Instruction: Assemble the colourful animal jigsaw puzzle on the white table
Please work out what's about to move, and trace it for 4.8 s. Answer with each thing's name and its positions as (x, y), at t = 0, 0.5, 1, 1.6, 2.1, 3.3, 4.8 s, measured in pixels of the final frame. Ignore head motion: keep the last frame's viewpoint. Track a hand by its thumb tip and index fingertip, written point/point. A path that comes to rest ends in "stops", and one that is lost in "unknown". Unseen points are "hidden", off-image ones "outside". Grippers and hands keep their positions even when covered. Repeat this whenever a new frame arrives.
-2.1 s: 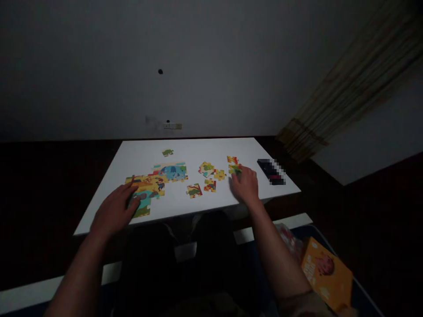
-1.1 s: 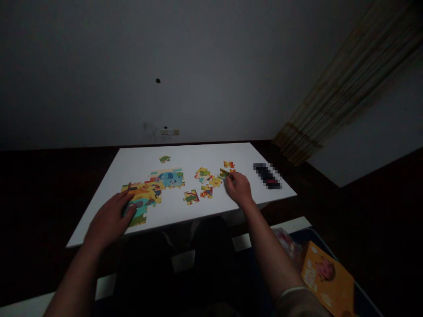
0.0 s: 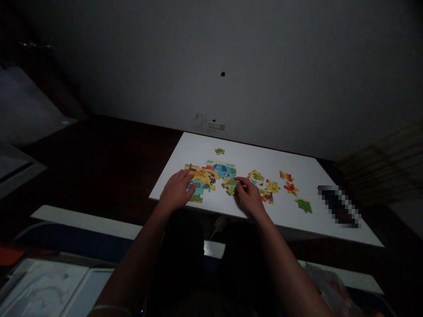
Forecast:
green, yellow and blue jigsaw piece: (230, 186) (226, 185) (224, 190) (223, 192) (228, 195) (229, 196) (230, 198)
right hand: (238, 184)/(233, 178) (234, 183)/(228, 178) (230, 184)/(226, 182) (229, 203)/(220, 183) (235, 206)/(230, 186) (228, 203)/(230, 189) (226, 205)/(227, 193)

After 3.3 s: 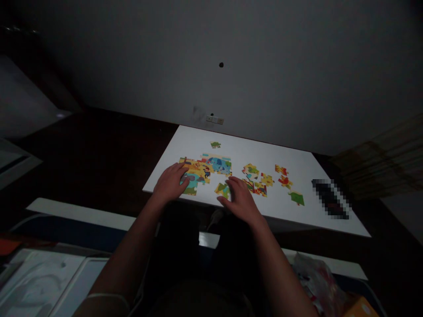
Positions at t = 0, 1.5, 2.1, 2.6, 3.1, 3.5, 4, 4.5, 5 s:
green, yellow and blue jigsaw piece: (223, 189) (224, 191) (203, 189) stops
right hand: (222, 196)/(224, 182) (220, 198)/(221, 186) (198, 196)/(197, 182) (195, 197)/(195, 184) (200, 196)/(198, 188) (202, 203)/(201, 188) (224, 208)/(225, 192) (251, 213)/(251, 196) (278, 213)/(277, 200)

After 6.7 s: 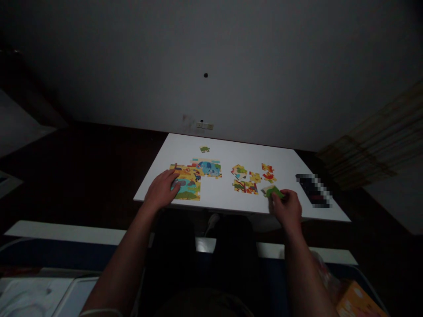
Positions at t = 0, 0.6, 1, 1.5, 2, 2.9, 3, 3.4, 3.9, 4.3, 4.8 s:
plain green jigsaw piece: (274, 193) (237, 190) (210, 188) (216, 185) (213, 189) (213, 190) (214, 188) (216, 187) (217, 187) (213, 185) (214, 184)
left hand: (179, 184)/(179, 175) (180, 184)/(180, 175) (179, 183)/(180, 175) (179, 184)/(180, 175) (173, 179)/(177, 174) (163, 177)/(165, 172) (164, 177)/(166, 173) stops

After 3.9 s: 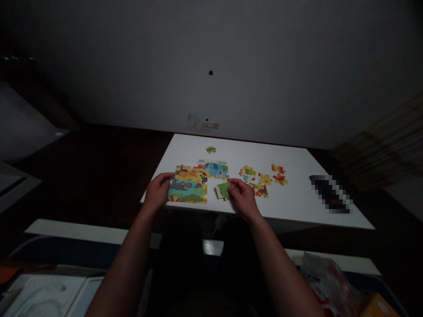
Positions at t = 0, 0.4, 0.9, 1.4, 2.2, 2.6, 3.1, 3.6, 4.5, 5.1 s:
plain green jigsaw piece: (224, 189) (220, 187) (221, 186) (219, 190) (223, 180) (229, 162) (229, 162) (229, 163) (230, 164) (226, 164)
left hand: (170, 181)/(173, 175) (170, 181)/(173, 176) (171, 180)/(174, 176) (171, 180)/(174, 176) (186, 190)/(189, 178) stops
right hand: (228, 187)/(227, 182) (225, 186)/(228, 186) (226, 187)/(231, 187) (222, 192)/(221, 192) (228, 182)/(227, 171) (234, 162)/(235, 158) (231, 163)/(232, 159) (229, 165)/(228, 161) (227, 172)/(225, 165) (224, 166)/(222, 164)

